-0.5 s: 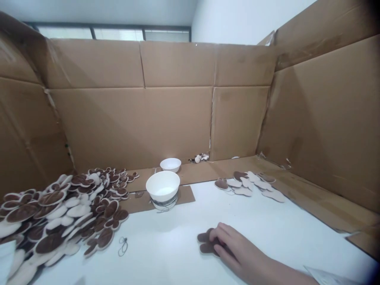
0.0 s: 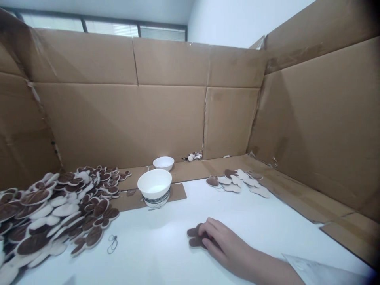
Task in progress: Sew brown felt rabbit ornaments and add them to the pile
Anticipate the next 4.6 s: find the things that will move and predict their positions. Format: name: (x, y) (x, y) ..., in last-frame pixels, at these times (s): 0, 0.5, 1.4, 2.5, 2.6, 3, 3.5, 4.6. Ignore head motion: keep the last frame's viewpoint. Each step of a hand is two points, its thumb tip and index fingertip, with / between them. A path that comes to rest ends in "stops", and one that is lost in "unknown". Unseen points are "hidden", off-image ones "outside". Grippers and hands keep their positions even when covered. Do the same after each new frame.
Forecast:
brown felt rabbit ornament: (198, 236) (198, 235) (186, 225) stops
right hand: (208, 238)/(204, 242) (207, 235)/(203, 239) (194, 226)/(189, 225) (188, 221)/(185, 231) (191, 220)/(189, 230) (190, 224)/(186, 230) (192, 224)/(188, 230) (190, 224)/(185, 233)

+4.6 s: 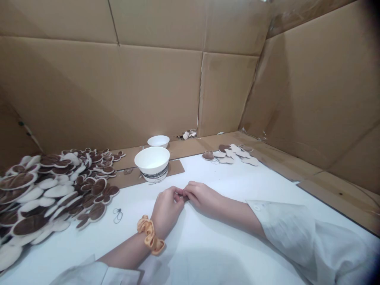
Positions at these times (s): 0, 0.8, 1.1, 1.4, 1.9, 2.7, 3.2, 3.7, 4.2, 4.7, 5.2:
brown felt rabbit ornament: (185, 196) (190, 192) (191, 192) (190, 192) (190, 192) (188, 194) (190, 194) (191, 192) stops
left hand: (182, 199)/(186, 197) (186, 195)/(185, 198) (187, 197)/(190, 198) (184, 195)/(187, 200) (183, 192)/(186, 199) (185, 192)/(189, 196) (186, 194)/(192, 197) (184, 193)/(189, 198) (187, 189)/(188, 196) stops
right hand: (189, 194)/(185, 201) (198, 189)/(198, 198) (200, 188)/(199, 197) (202, 188)/(203, 196) (201, 184)/(198, 190) (188, 193)/(186, 199) (192, 193)/(194, 200) (202, 190)/(201, 196) (196, 189)/(197, 194) (194, 191)/(194, 190) (195, 189)/(195, 187)

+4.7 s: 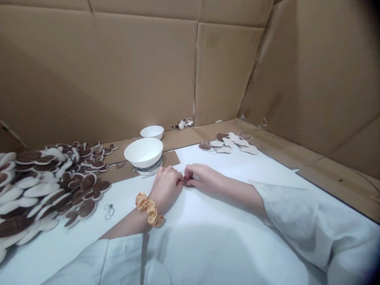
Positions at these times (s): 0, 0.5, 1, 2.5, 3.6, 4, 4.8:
brown felt rabbit ornament: (187, 182) (187, 182) (188, 181) (184, 182) (184, 189) (186, 193) (186, 195)
left hand: (181, 180)/(183, 188) (181, 181)/(185, 187) (181, 180)/(184, 186) (181, 182)/(181, 186) (144, 184)/(146, 186) (143, 183)/(145, 185) (150, 176)/(146, 181)
right hand: (189, 183)/(188, 182) (190, 180)/(190, 179) (190, 171)/(190, 170) (186, 182)/(186, 186) (185, 188)/(184, 194) (188, 192)/(187, 199) (189, 195)/(188, 203)

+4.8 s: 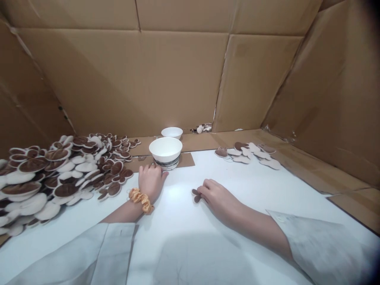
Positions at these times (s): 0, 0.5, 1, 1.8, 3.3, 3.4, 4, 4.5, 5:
brown felt rabbit ornament: (198, 195) (204, 192) (182, 174) (174, 194) (165, 214) (163, 214) (159, 217) (169, 195) (160, 215)
left hand: (167, 172)/(162, 175) (165, 181)/(164, 187) (167, 193)/(167, 200) (161, 213)/(160, 224) (160, 203)/(162, 211) (159, 199)/(161, 207) (160, 202)/(160, 210) (162, 218)/(166, 223) (158, 201)/(159, 208)
right hand: (201, 195)/(199, 203) (207, 190)/(204, 194) (181, 179)/(181, 176) (174, 198)/(173, 194) (171, 209)/(173, 219) (172, 209)/(173, 220) (167, 214)/(165, 221) (174, 194)/(171, 202) (165, 214)/(165, 216)

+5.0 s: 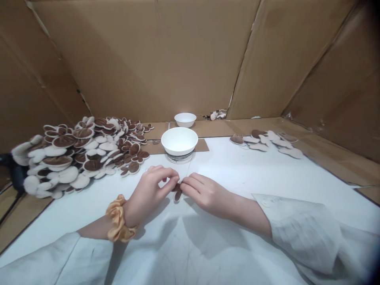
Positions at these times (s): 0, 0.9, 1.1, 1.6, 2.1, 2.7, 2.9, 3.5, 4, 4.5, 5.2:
brown felt rabbit ornament: (179, 191) (182, 180) (183, 178) (188, 176) (191, 170) (197, 169) (198, 169) (192, 188) (207, 167) (221, 155) (225, 154)
left hand: (177, 178)/(178, 185) (177, 193)/(178, 198) (178, 189)/(179, 198) (179, 186)/(178, 196) (175, 183)/(178, 190) (180, 190)/(183, 198) (183, 181)/(188, 185) (189, 172)/(186, 180) (198, 170)/(197, 178) (211, 164)/(214, 160) (206, 168)/(206, 171)
right hand: (184, 190)/(183, 192) (190, 184)/(184, 185) (187, 180)/(185, 184) (185, 180)/(190, 175) (187, 176)/(196, 162) (189, 170)/(194, 169) (192, 173)/(196, 167) (193, 193)/(186, 179) (203, 171)/(202, 167) (218, 156)/(220, 155) (220, 153)/(223, 160)

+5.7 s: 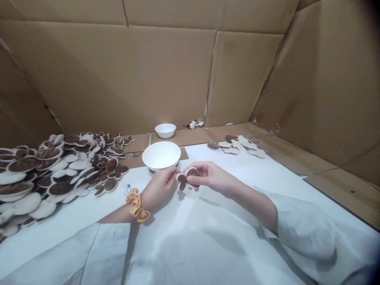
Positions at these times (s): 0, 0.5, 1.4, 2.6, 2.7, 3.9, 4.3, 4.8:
brown felt rabbit ornament: (188, 177) (192, 175) (192, 186) (193, 167) (193, 167) (190, 160) (185, 172) (183, 176)
large white bowl wound with dark thread: (161, 158) (161, 158) (161, 158) (161, 158) (161, 158) (159, 147) (163, 148) (163, 148)
left hand: (179, 175)/(182, 181) (183, 175)/(184, 181) (181, 183)/(182, 187) (180, 179)/(181, 181) (181, 179)/(181, 181) (158, 165)/(165, 155) (170, 163)/(172, 163) (182, 176)/(186, 182)
right hand: (187, 180)/(185, 178) (186, 176)/(193, 173) (195, 186)/(193, 186) (192, 165)/(200, 165) (191, 166)/(199, 166) (193, 161)/(200, 153) (188, 171)/(194, 166) (189, 168)/(190, 168)

